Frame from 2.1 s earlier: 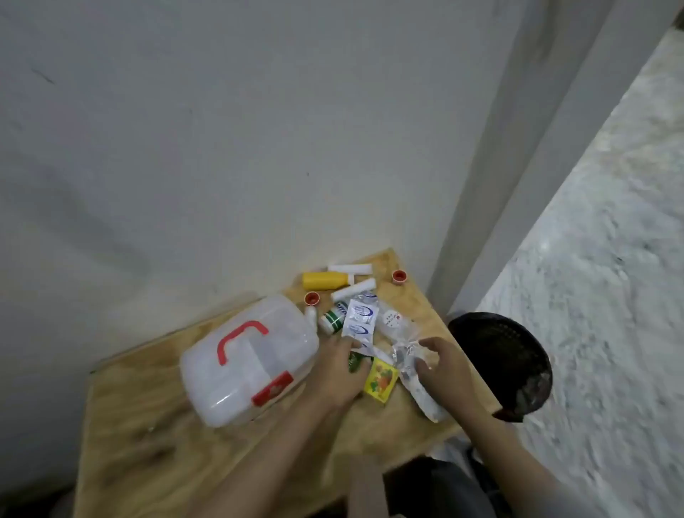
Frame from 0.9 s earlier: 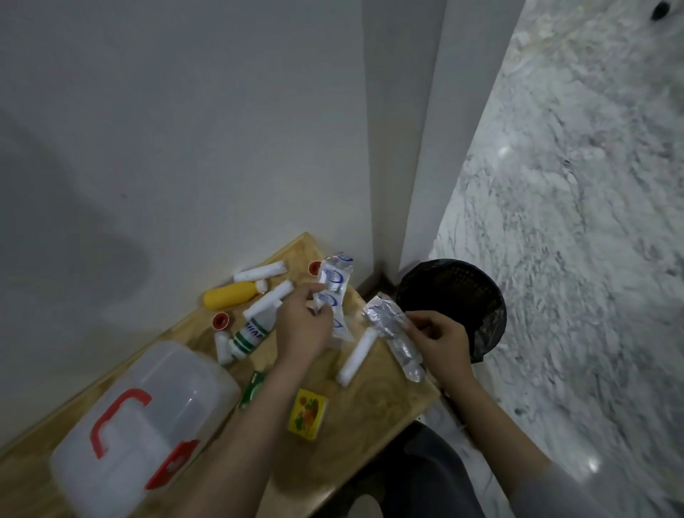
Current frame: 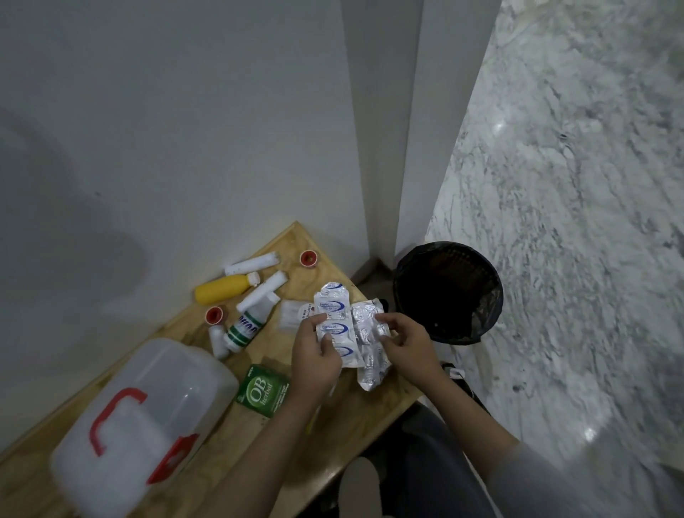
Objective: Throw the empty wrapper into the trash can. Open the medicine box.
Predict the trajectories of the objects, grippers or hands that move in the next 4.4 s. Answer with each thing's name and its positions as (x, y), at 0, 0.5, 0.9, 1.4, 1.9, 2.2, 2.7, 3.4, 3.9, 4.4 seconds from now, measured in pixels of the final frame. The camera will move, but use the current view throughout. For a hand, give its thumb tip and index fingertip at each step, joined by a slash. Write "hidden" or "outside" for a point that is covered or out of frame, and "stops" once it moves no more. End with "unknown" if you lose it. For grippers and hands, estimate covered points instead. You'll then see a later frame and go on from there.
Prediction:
blue-printed white wrapper: (338, 324) (333, 337) (347, 301) (453, 270) (423, 301) (392, 332) hidden hidden hidden hidden
silver foil wrapper: (371, 342) (375, 347) (407, 309) (469, 293) hidden hidden hidden hidden hidden hidden
left hand: (327, 335)/(328, 318) (325, 350)/(325, 329) (342, 315)/(339, 292) (444, 268)/(442, 251) (402, 241)/(389, 218) (237, 314)/(213, 284) (124, 496)/(81, 475) (140, 481)/(66, 498) (140, 481)/(80, 493) (142, 484)/(79, 492)
right hand: (381, 337)/(374, 318) (386, 342)/(381, 321) (420, 312)/(419, 294) (478, 287)/(483, 278) (433, 272)/(435, 262) (286, 308)/(279, 288) (162, 451)/(138, 438) (188, 456)/(143, 457) (174, 477)/(148, 452) (166, 449)/(156, 454)

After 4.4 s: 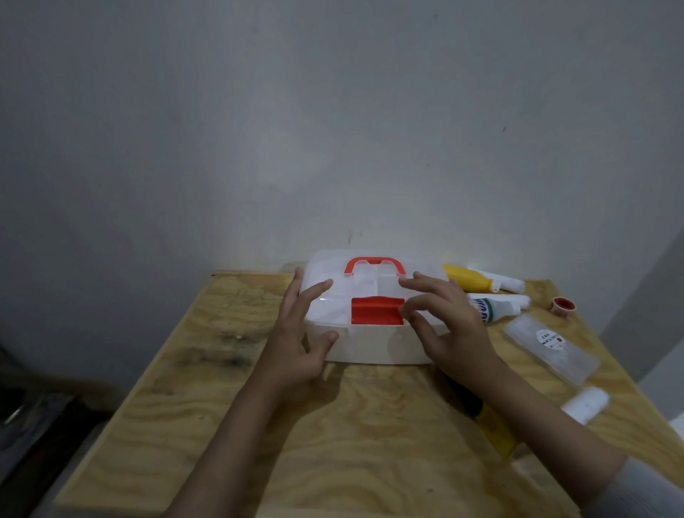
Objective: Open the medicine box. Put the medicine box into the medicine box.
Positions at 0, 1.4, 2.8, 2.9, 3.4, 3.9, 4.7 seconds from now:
green and yellow medicine carton: (486, 420) (486, 420) (511, 374) (533, 347) (431, 289) (398, 296) (385, 307)
left hand: (345, 333)/(334, 280) (368, 325)/(317, 267) (350, 319)/(323, 277) (350, 320)/(324, 277) (353, 321)/(323, 275) stops
right hand: (402, 313)/(398, 306) (407, 177)/(418, 164) (517, 419)/(540, 381) (551, 399)/(568, 355) (446, 291)/(442, 260) (414, 296)/(413, 285) (391, 318)/(379, 293)

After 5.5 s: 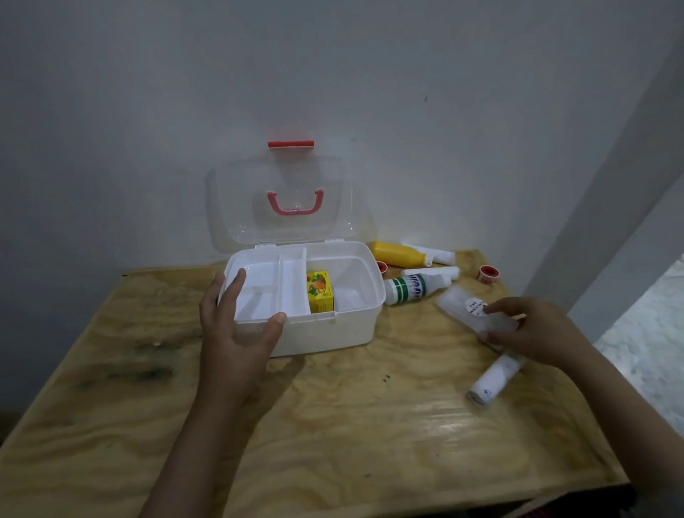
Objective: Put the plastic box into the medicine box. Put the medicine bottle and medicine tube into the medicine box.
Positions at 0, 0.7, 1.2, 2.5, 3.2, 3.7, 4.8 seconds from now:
clear flat plastic case: (474, 313) (432, 240) (321, 271) hidden hidden hidden hidden
white bottle with green label: (415, 286) (415, 286) (415, 286) (415, 286) (417, 287) (430, 252) (322, 293)
right hand: (479, 338)/(481, 315) (448, 262)/(450, 234) (334, 275)/(335, 254) (360, 240)/(361, 226) (440, 301)/(440, 284) (461, 250)/(463, 235) (340, 279)/(334, 265)

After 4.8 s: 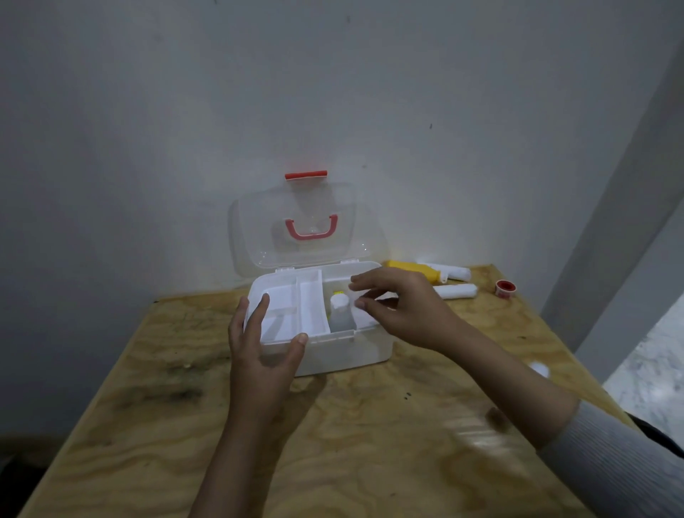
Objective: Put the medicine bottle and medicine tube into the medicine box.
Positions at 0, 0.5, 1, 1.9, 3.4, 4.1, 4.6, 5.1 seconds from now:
pair of thin white tubes: (454, 290) (443, 292) (450, 286) (373, 285) (364, 287) stops
thick white wrapped roll: (538, 371) (538, 371) (538, 371) (538, 371) (517, 392) (373, 289) (306, 303) (310, 305)
right hand: (358, 299)/(351, 286) (458, 295)/(458, 276) (459, 303)/(459, 287) (385, 281)/(366, 262) (538, 394)/(520, 374) (399, 281)/(383, 261) (319, 275)/(300, 273) (345, 255)/(327, 249)

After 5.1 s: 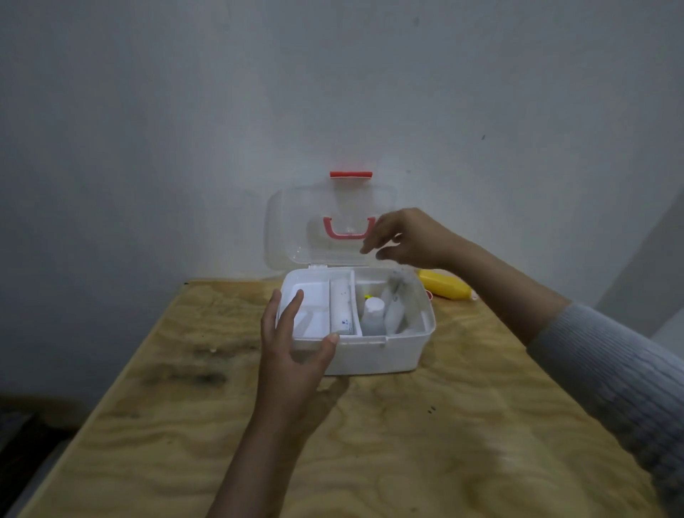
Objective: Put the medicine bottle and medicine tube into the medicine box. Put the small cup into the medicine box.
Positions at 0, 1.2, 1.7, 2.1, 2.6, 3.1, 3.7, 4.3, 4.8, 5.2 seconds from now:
yellow bottle with white cap: (445, 284) (467, 273) (432, 295) (409, 320) (383, 325) stops
small red and white cup-like spool: (547, 315) (547, 315) (547, 315) (547, 315) (529, 311) (515, 308) (442, 301) (465, 289) (387, 257) (296, 282)
small red and white cup-like spool: (430, 295) (430, 295) (430, 295) (430, 295) (430, 295) (430, 295) (429, 297) (449, 288) (367, 260) (279, 294)
left hand: (333, 336)/(305, 291) (331, 335)/(305, 291) (332, 336)/(305, 291) (332, 335)/(304, 291) (331, 335)/(306, 293) (331, 335)/(306, 291) (331, 335)/(305, 291) (328, 332)/(295, 295) (312, 333)/(271, 300) (311, 337)/(260, 298)
right hand: (382, 258)/(364, 251) (488, 279)/(494, 268) (455, 278)/(456, 258) (408, 311)/(404, 294) (499, 276)/(498, 273) (510, 316)/(506, 309) (427, 310)/(422, 298) (442, 295)/(449, 292) (361, 267)/(368, 258) (277, 295)/(282, 287)

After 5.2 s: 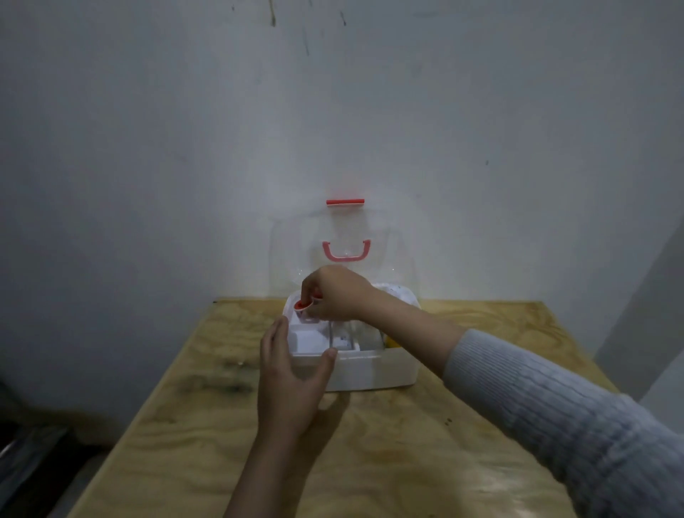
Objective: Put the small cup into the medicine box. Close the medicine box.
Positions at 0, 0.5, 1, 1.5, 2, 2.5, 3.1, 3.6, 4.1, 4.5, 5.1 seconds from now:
short white gauze roll: (435, 331) (435, 331) (433, 331) (436, 304) (322, 314) (301, 337) stops
left hand: (332, 348)/(285, 312) (331, 350)/(287, 313) (331, 351)/(288, 314) (331, 353)/(288, 314) (335, 351)/(287, 313) (335, 351)/(288, 311) (333, 353)/(287, 314) (335, 353)/(290, 313) (328, 350)/(277, 304) (310, 343)/(283, 311) (312, 345)/(292, 318)
right hand: (300, 310)/(305, 303) (346, 274)/(344, 267) (430, 323)/(428, 316) (437, 309)/(440, 308) (332, 314)/(321, 300) (312, 330)/(299, 317) (379, 226)/(391, 194) (381, 215)/(391, 196) (383, 313)/(390, 281) (387, 349)/(387, 317) (368, 328)/(368, 305)

